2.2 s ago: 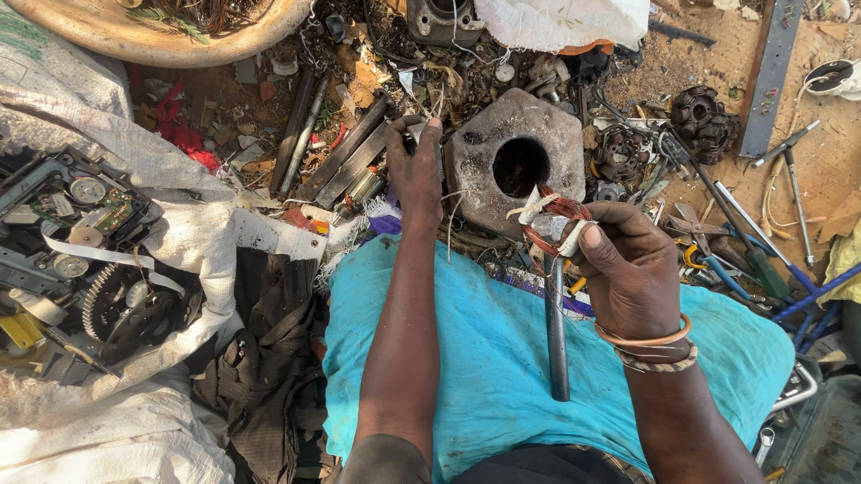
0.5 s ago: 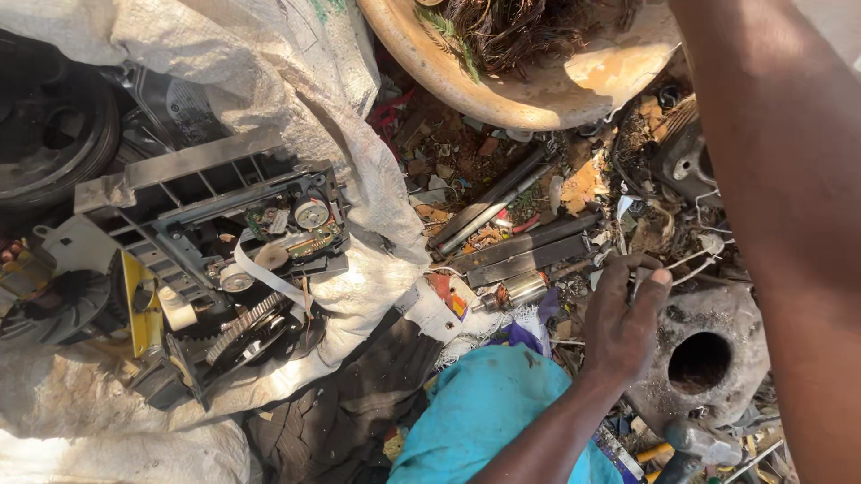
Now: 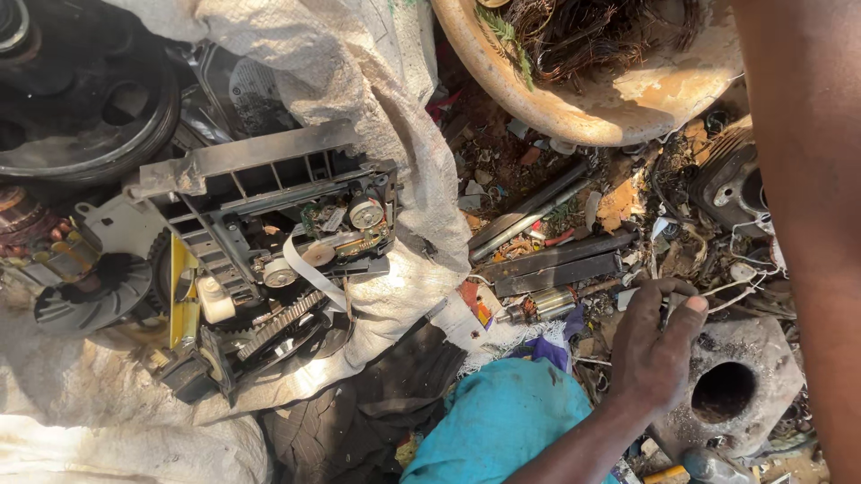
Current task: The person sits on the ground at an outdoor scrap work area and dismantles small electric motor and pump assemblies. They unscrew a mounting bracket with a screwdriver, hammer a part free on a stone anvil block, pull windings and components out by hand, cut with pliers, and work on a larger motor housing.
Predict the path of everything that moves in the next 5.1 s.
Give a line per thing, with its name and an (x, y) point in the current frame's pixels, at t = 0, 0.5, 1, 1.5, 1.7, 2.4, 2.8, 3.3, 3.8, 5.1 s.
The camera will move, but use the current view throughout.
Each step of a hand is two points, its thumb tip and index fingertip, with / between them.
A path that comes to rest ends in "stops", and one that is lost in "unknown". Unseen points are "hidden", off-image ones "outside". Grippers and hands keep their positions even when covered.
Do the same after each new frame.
small steel motor stator: hidden hidden (676, 334) (763, 462) outside outside (791, 466) (760, 407) (736, 408) (745, 416)
left hand: (696, 295)/(691, 294) (697, 297)/(691, 298) (655, 305)/(702, 278) outside/(784, 414) outside/(794, 462) (781, 477)/(767, 457) (777, 441)/(752, 428) (757, 403)/(762, 376) (756, 403)/(741, 370) (751, 403)/(756, 382)

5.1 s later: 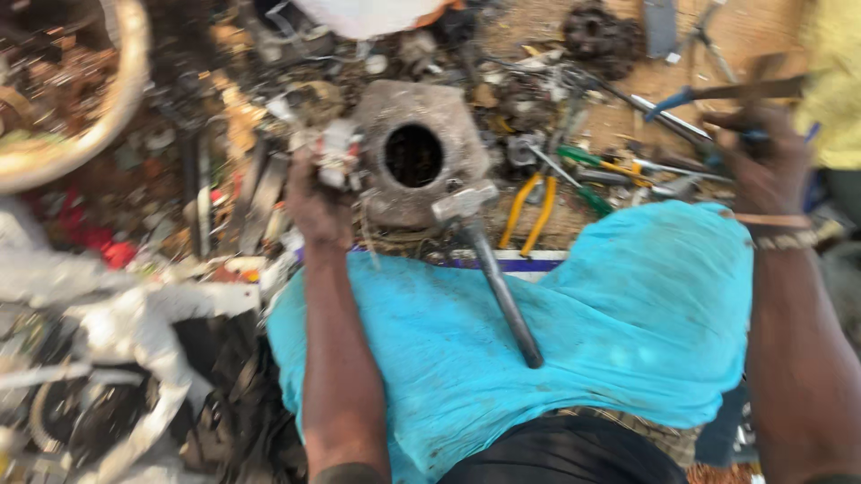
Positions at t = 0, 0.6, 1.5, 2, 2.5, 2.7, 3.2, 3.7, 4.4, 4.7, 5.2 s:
small steel motor stator: (336, 153) (360, 145) (385, 145) (354, 136) (391, 131) (397, 140) (384, 136) (367, 138) (416, 174) stops
steel hammer with dark handle: (495, 278) (495, 278) (495, 278) (495, 278) (495, 278) (495, 278) (495, 278) (495, 278) (510, 236) (486, 226) (475, 238)
blue-handled metal snips: (733, 97) (411, 255) (396, 249) (617, 138) (612, 163) stops
left hand: (299, 151)/(328, 130) (325, 145)/(357, 127) (340, 144)/(372, 127) (337, 142)/(360, 124) (380, 140)/(389, 151) (376, 163)/(392, 162) (361, 149)/(381, 136) (341, 148)/(363, 131) (399, 167)/(409, 167) stops
right hand: (696, 135)/(705, 113) (410, 296)/(379, 260) (405, 282)/(394, 265) (601, 174)/(605, 123) (539, 125)/(558, 94) (419, 162)/(429, 114) (378, 148)/(383, 110) (402, 163)/(416, 121) (492, 252)/(497, 228) (489, 256)/(501, 209) (478, 266)/(490, 224)

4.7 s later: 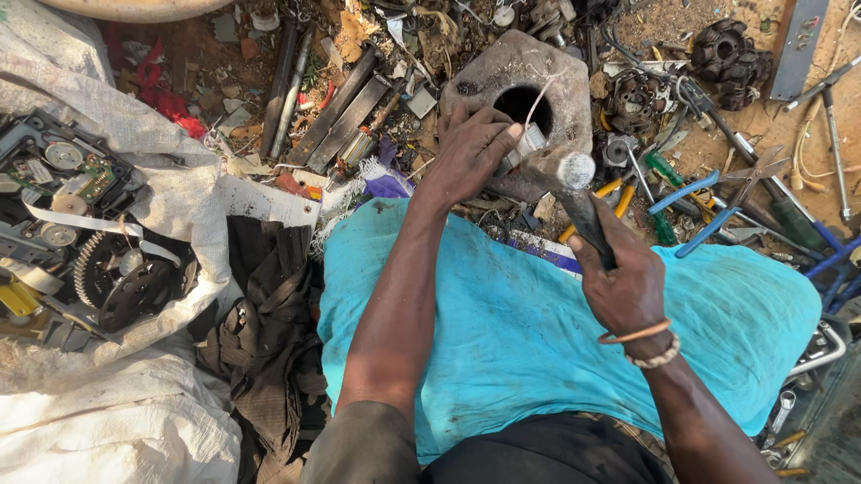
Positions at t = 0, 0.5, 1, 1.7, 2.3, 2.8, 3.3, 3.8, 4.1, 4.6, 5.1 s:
small steel motor stator: (526, 144) (524, 141) (521, 146) (521, 150) (522, 151) (519, 153) (520, 150) (515, 159) (512, 135) (517, 137) (529, 120)
copper winding with white insulation and lead: hidden hidden hidden hidden hidden hidden hidden hidden hidden (513, 139) (533, 114)
small grey metal core segment: hidden hidden hidden hidden hidden hidden hidden hidden hidden (497, 106) (496, 88)
steel hammer with dark handle: (585, 218) (566, 226) (604, 210) (569, 184) (572, 263) (538, 278) stops
left hand: (517, 131)/(516, 135) (523, 134)/(516, 136) (525, 179)/(514, 116) (524, 176)/(500, 87) (523, 140)/(518, 134) (519, 136)/(513, 137) (524, 131)/(515, 130) (521, 136)/(510, 136) (516, 147)/(499, 129) (501, 121)/(495, 99) (507, 107)/(506, 91)
right hand: (579, 247)/(608, 205) (561, 255)/(582, 218) (589, 232)/(606, 197) (557, 205)/(581, 170) (575, 250)/(571, 221) (519, 213)/(575, 166) (489, 175)/(542, 120) (489, 177)/(541, 117) (491, 167)/(536, 105) (508, 146)/(519, 128) (540, 121)/(547, 95)

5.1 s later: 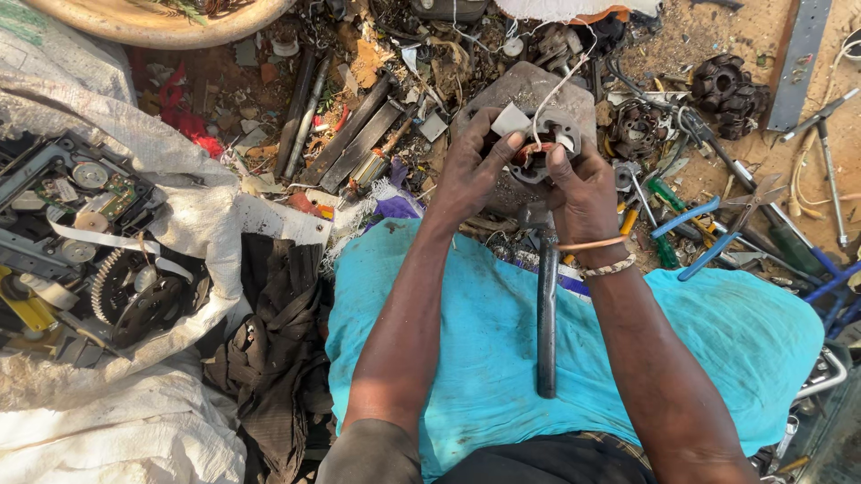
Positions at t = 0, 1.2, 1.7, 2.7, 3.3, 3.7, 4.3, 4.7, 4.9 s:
small steel motor stator: (541, 152) (543, 152) (547, 141) (475, 97) (512, 120) (578, 175) outside hidden hidden
copper winding with white insulation and lead: (545, 147) (544, 161) (559, 147) (499, 254) hidden hidden hidden hidden hidden
small grey metal core segment: (510, 121) (516, 124) (521, 126) (441, 99) (479, 106) (508, 117) (444, 74) (433, 69) (432, 86)
left hand: (520, 139)/(519, 123) (527, 141)/(530, 125) (530, 142)/(520, 110) (456, 102)/(447, 102) (497, 118)/(492, 108) (514, 126)/(519, 115) (449, 71)/(453, 60) (431, 74)/(429, 56) (437, 91)/(419, 66)
right hand: (552, 154)/(558, 129) (565, 171)/(555, 129) (556, 154)/(551, 154) (511, 240)/(514, 235) (525, 105)/(567, 14) (606, 172)/(593, 150) (10, 179)/(6, 116) (508, 241)/(478, 228) (591, 319)/(577, 303)

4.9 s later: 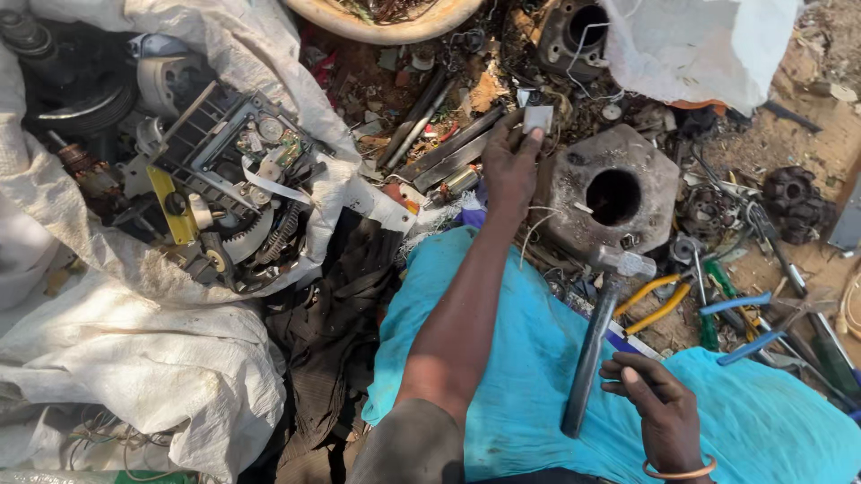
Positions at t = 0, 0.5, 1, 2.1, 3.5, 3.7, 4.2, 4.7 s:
small grey metal core segment: (538, 120) (562, 195) hidden hidden hidden hidden hidden hidden
white woven sack with orange patch: (700, 48) (700, 48) (700, 48) (700, 48) hidden hidden hidden outside
left hand: (543, 125)/(531, 101) (557, 196)/(530, 165) (531, 186)/(467, 161) (660, 165)/(604, 160) (626, 118)/(574, 124) stops
right hand: (631, 366)/(617, 350) (596, 404)/(612, 373) (618, 417)/(617, 384) (623, 395)/(613, 373) unknown

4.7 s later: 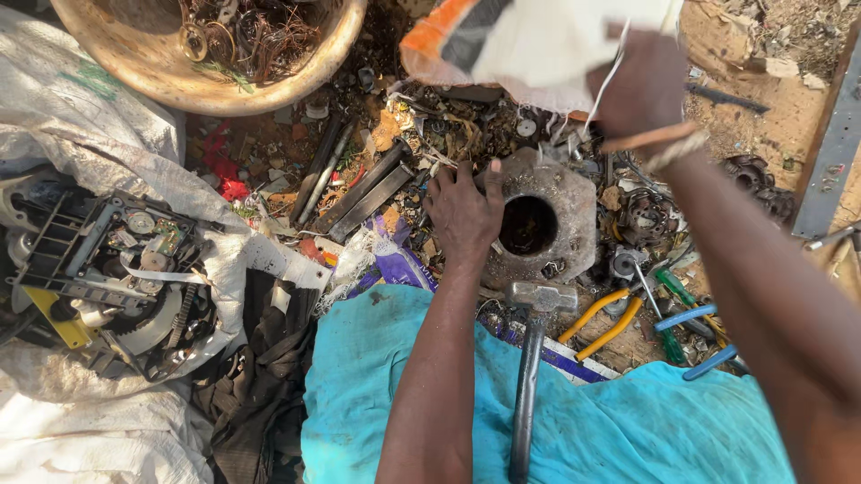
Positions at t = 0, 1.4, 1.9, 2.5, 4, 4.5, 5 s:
white woven sack with orange patch: (525, 47) (484, 69) stops
white woven sack with blue marking: hidden (658, 62) (666, 52) (672, 43) (801, 131) (757, 126) (725, 123)
left hand: (495, 164)/(466, 169) (494, 170)/(466, 166) (492, 161)/(464, 164) (491, 162)/(465, 167) (477, 173)/(455, 160) (479, 174)/(453, 166) (484, 170)/(458, 167)
right hand: (566, 114)/(567, 74) (485, 122)/(487, 72) unknown

